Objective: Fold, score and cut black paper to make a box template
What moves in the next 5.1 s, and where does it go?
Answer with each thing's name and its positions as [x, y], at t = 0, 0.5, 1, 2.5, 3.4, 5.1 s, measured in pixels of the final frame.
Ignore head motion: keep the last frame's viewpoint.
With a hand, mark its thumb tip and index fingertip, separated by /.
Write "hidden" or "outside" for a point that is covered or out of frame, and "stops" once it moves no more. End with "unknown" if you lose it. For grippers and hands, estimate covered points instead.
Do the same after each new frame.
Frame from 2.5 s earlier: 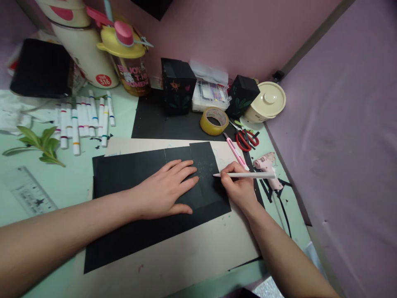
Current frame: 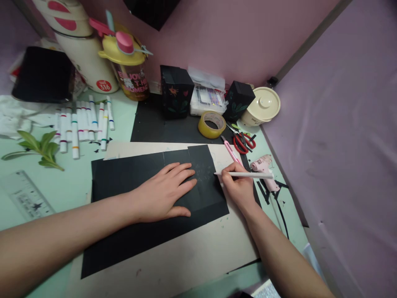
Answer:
white pen: [244, 174] [245, 175] [245, 175] [238, 181] [251, 168] [247, 177]
left hand: [192, 214]/[196, 183] [192, 214]/[196, 183] [192, 214]/[197, 183] [190, 213]/[196, 183] [154, 195]/[161, 170] unknown
right hand: [224, 173]/[225, 179] [224, 174]/[226, 179] [224, 175]/[225, 180] [225, 165]/[219, 160] [235, 159]/[227, 158] [225, 167]/[220, 163]

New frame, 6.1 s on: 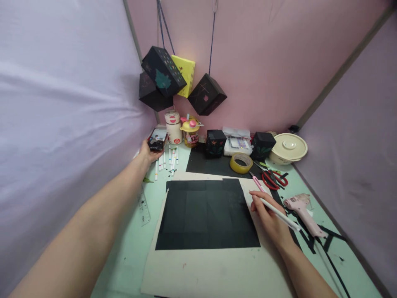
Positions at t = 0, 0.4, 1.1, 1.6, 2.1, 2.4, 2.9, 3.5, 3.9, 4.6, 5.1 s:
left hand: [146, 138]/[157, 140] [152, 146]/[155, 146] [152, 144]/[152, 135] [152, 135]/[156, 126] [160, 130]/[158, 126] [153, 133]/[156, 126] [150, 151]/[156, 142] [149, 143]/[150, 130] [152, 137]/[156, 126] [146, 144]/[148, 131] [146, 149]/[149, 137]

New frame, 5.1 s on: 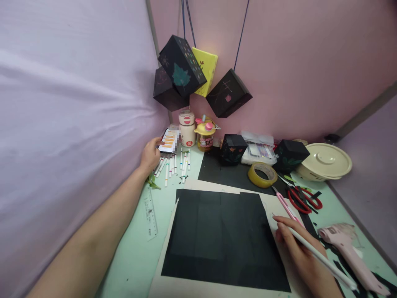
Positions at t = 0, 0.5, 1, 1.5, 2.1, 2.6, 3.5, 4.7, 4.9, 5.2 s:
left hand: [157, 151]/[162, 138] [157, 151]/[162, 139] [157, 151]/[163, 139] [157, 152]/[161, 137] [163, 146]/[167, 134] [162, 148]/[166, 139] [228, 216]/[225, 213] [161, 160]/[162, 149] stops

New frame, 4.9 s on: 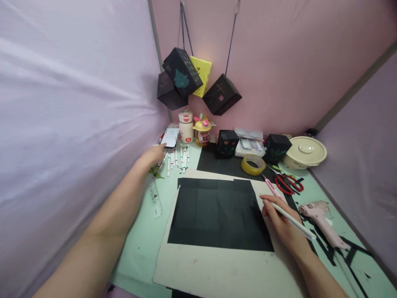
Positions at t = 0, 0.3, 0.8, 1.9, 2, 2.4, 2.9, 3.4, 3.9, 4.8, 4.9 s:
white pen: [288, 217] [288, 217] [286, 212] [312, 208] [314, 209] [311, 208] [286, 215] [275, 217] [275, 216] [278, 217] [279, 217]
left hand: [163, 154]/[165, 144] [165, 153]/[166, 143] [197, 173]/[200, 166] [236, 266]/[247, 229] [236, 265]/[247, 228] [239, 266]/[245, 227] stops
right hand: [264, 202]/[260, 198] [265, 202]/[261, 199] [266, 201]/[262, 197] [282, 198]/[283, 202] [280, 198]/[283, 201] [280, 200]/[283, 204] [260, 206]/[263, 209] [253, 209]/[257, 214] [252, 209]/[256, 214] [254, 208]/[259, 213] [255, 208]/[260, 213]

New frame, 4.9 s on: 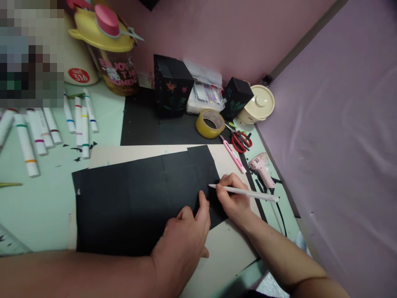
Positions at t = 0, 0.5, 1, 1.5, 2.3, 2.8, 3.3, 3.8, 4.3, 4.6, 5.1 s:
white pen: [244, 192] [240, 193] [239, 194] [241, 195] [251, 189] [242, 189] [244, 189] [254, 187] [240, 189] stops
right hand: [217, 186]/[223, 193] [215, 190]/[221, 196] [214, 191]/[220, 198] [214, 190]/[221, 197] [223, 182]/[229, 190] [219, 185]/[223, 192] [219, 186]/[226, 193] [229, 179]/[232, 186] [216, 187]/[220, 193] [216, 187]/[219, 193] [218, 187]/[223, 194]

